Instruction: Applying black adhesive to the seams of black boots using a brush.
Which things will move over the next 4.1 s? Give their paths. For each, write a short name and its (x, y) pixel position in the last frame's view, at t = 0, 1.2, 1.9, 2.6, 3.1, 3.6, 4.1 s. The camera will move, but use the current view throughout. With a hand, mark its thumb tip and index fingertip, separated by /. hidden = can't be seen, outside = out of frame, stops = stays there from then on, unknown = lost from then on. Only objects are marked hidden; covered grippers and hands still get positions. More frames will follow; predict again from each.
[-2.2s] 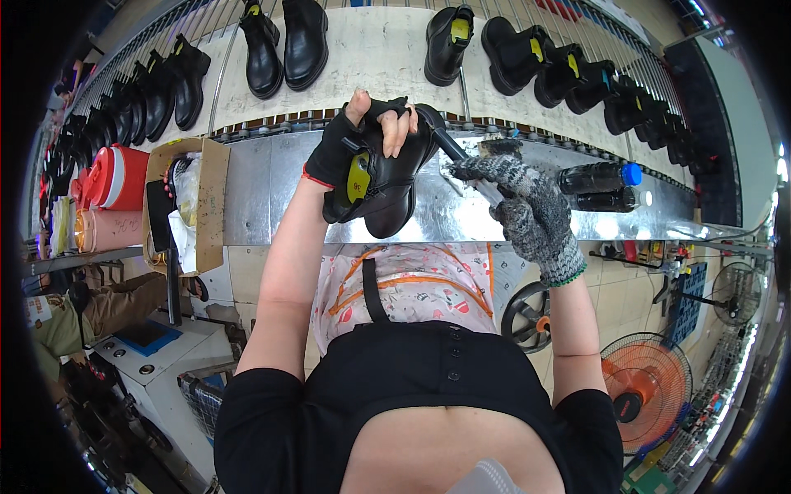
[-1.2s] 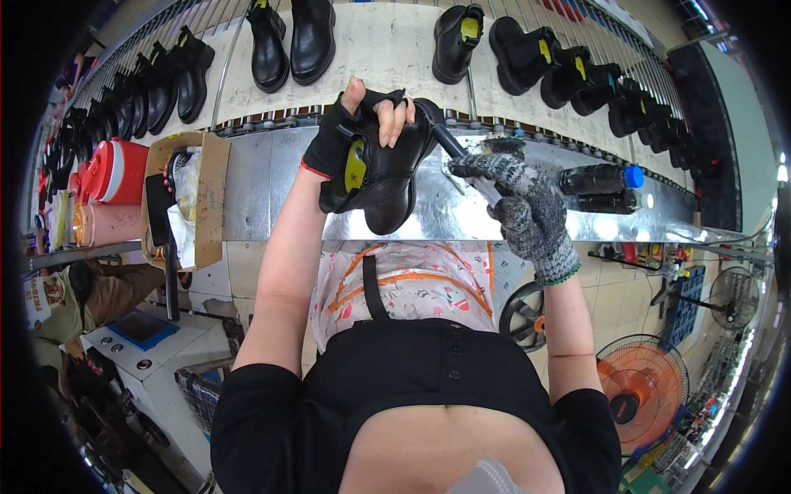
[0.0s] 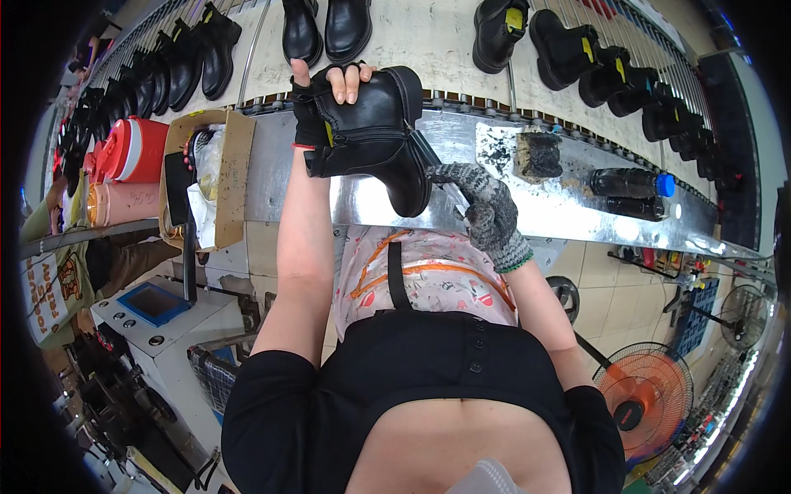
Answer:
black ankle boot with yellow lining: (376, 136) (381, 126) (399, 126) (402, 168) (432, 183) (438, 190) (439, 187)
syringe-like black adhesive applicator: (440, 175) (475, 201) (497, 200) (503, 198) (500, 201) (501, 224) (511, 250)
left hand: (290, 62)/(331, 103) (297, 46)/(343, 72) (359, 54)/(357, 59) (367, 159)/(322, 144) (406, 214)/(365, 180) (422, 231)/(422, 204) (430, 225)/(428, 204)
right hand: (461, 193)/(437, 172) (523, 193)/(473, 195) (562, 185)/(498, 189) (559, 188)/(504, 185) (542, 197)/(499, 192) (536, 221)/(497, 211) (525, 261)/(512, 244)

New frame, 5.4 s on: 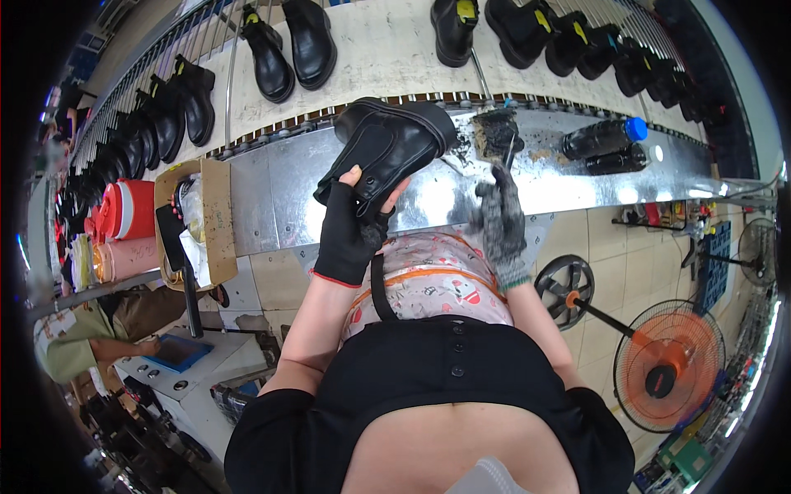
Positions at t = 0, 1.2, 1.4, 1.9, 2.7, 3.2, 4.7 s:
black ankle boot with yellow lining: (387, 148) (379, 148) (385, 150) (392, 151) (395, 153) (353, 136) (330, 152)
syringe-like black adhesive applicator: (508, 167) (508, 210) (507, 208) (495, 186) (480, 188) (537, 180) (523, 180)
left hand: (354, 167)/(381, 157) (359, 176)/(343, 144) (371, 177)/(356, 144) (380, 182)/(366, 145) (380, 191)/(367, 155) (338, 156)/(310, 135) (292, 132)/(274, 133)
right hand: (491, 189)/(494, 167) (507, 210)/(518, 188) (512, 204)/(522, 183) (509, 216)/(507, 177) (496, 203)/(481, 182) (542, 184)/(540, 169) (520, 182)/(534, 164)

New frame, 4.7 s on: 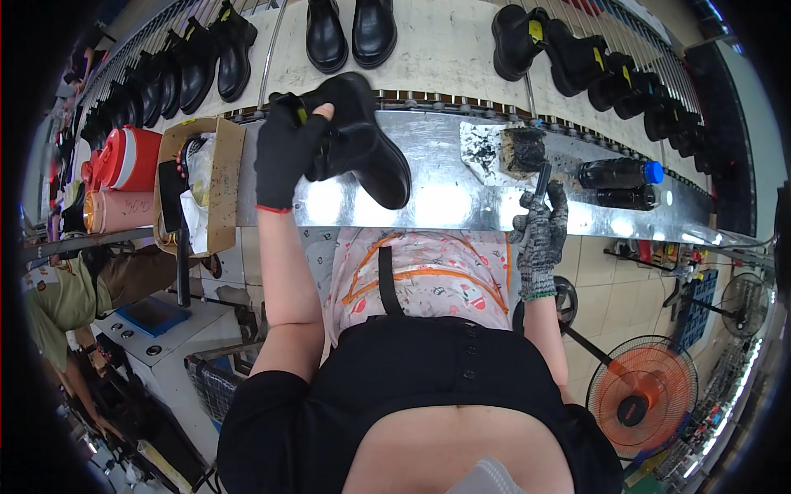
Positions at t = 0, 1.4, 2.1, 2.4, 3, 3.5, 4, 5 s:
black ankle boot with yellow lining: (355, 136) (370, 146) (478, 35) stops
black ankle boot with yellow lining: (373, 30) (373, 30) (373, 30) (372, 16) (375, 108) (368, 166) (375, 157) (402, 167)
syringe-like black adhesive applicator: (539, 198) (524, 205) (516, 221) (515, 222) (520, 212) (520, 214) (529, 206) (501, 173)
left hand: (326, 108)/(303, 105) (340, 140)/(320, 116) (456, 17)/(422, 1) (389, 18)/(353, 14) (387, 109)/(366, 92) (331, 103)/(336, 89) (330, 63)/(370, 100) (297, 194)/(382, 170)
right hand: (537, 200)/(551, 184) (505, 202)/(514, 201) (498, 215)/(503, 211) (500, 218)/(503, 212) (501, 208)/(507, 204) (507, 222)/(529, 201) (528, 213)/(545, 195) (537, 223)/(503, 179)

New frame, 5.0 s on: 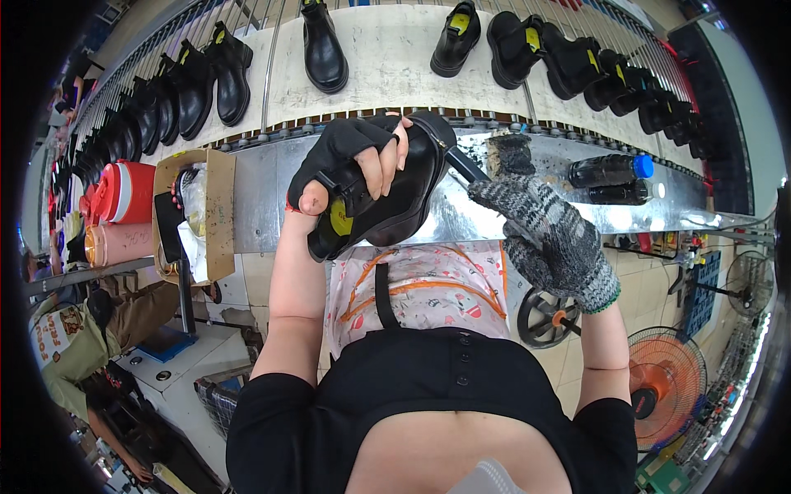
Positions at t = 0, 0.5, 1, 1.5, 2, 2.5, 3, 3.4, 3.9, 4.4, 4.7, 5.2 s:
black ankle boot with yellow lining: (386, 188) (389, 184) (348, 164) (327, 158) (331, 154) (342, 154) (355, 163) (374, 186) (387, 196) (387, 199) (393, 201) (397, 194)
syringe-like black adhesive applicator: (484, 185) (488, 182) (442, 180) (418, 192) (430, 204) (445, 210) (471, 192) (468, 188) (458, 202) (450, 231) (465, 243) (485, 267)
left hand: (284, 225)/(366, 192) (287, 221)/(368, 190) (232, 154)/(316, 149) (217, 128)/(278, 125) (226, 106)/(276, 110) (269, 104)/(277, 99) (310, 143)/(274, 132) (358, 199)/(308, 187) (366, 230)/(331, 213) (362, 266)/(354, 236) (374, 267)/(366, 233) (396, 247)/(388, 225)
right hand: (524, 233)/(486, 192) (514, 223)/(497, 184) (467, 202)/(441, 183) (441, 190)/(415, 192) (437, 220)/(425, 203) (499, 181)/(444, 197) (511, 176)/(471, 183) (506, 170)/(466, 180) (468, 199)/(451, 194) (467, 225)/(444, 222) (487, 230)/(460, 231) (506, 281)/(486, 267)

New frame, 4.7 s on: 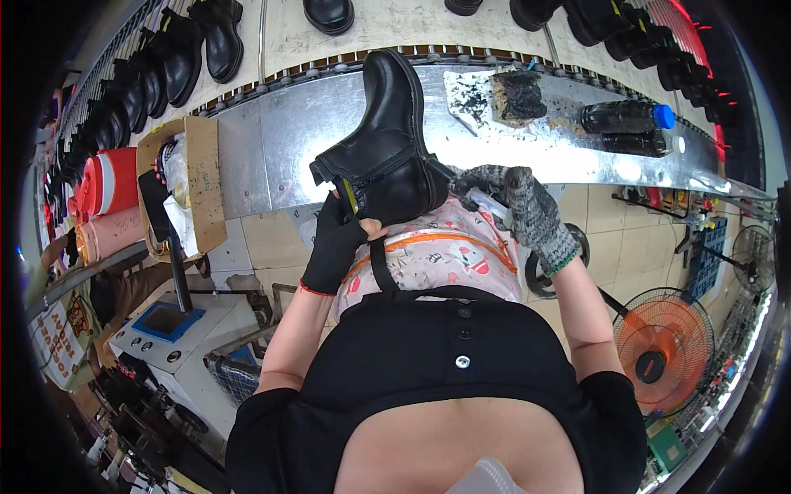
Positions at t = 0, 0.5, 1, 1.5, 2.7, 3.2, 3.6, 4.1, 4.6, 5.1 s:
black ankle boot with yellow lining: (388, 148) (391, 141) (390, 127) (384, 123) outside stops
syringe-like black adhesive applicator: (471, 193) (494, 219) (505, 223) (520, 152) (518, 155) (514, 159) (511, 160) (513, 160) (512, 149) (512, 145)
left hand: (371, 222)/(360, 186) (392, 199)/(384, 175) (372, 174)/(386, 155) (351, 161)/(367, 148) (413, 130)/(402, 98) (451, 61)/(434, 43) (458, 44)/(439, 30) (475, 97)/(471, 57) (427, 145)/(435, 107) (432, 136)/(431, 104)
right hand: (495, 178)/(465, 179) (519, 237)/(495, 219) (522, 251)/(508, 214) (504, 147)/(510, 142) (499, 155)/(502, 155) (496, 154)/(502, 156) (494, 159)/(499, 153) (494, 159)/(499, 152) (496, 153)/(501, 146) (494, 153)/(497, 144)

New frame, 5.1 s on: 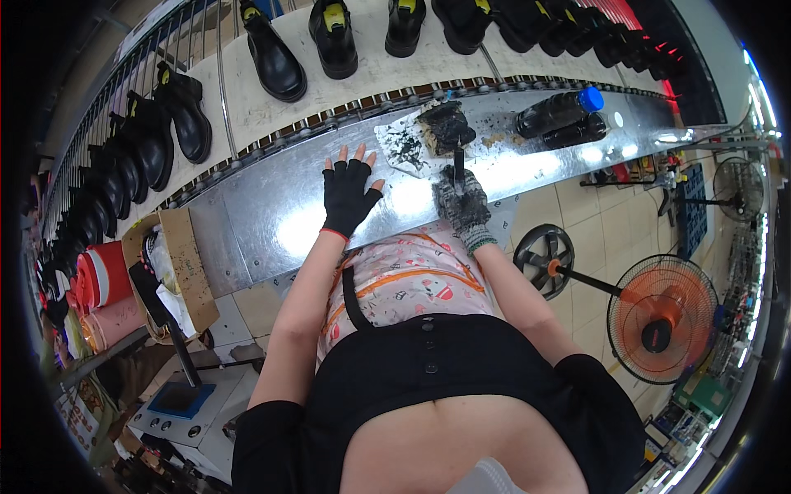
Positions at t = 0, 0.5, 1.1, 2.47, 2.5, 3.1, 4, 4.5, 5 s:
black ankle boot with yellow lining: (273, 54) (273, 54) (273, 54) (273, 54) (273, 54) (275, 48) (298, 208) (295, 206) (256, 241)
syringe-like black adhesive applicator: (459, 172) (457, 184) (416, 170) (406, 152) (410, 152) (417, 160) (431, 162) (457, 182) (419, 179)
left hand: (381, 183)/(373, 154) (354, 181)/(356, 158) (326, 168)/(320, 160) (307, 109)/(298, 106) (300, 96)/(282, 96) (313, 57)/(269, 56) (313, 194)/(293, 168) (277, 104)/(309, 131) (202, 171)/(275, 193)
right hand: (443, 184)/(445, 174) (441, 200)/(446, 188) (405, 188)/(409, 162) (395, 170)/(400, 134) (397, 170)/(402, 135) (405, 177)/(399, 156) (426, 181)/(428, 145) (459, 187)/(463, 168) (432, 217)/(426, 173)

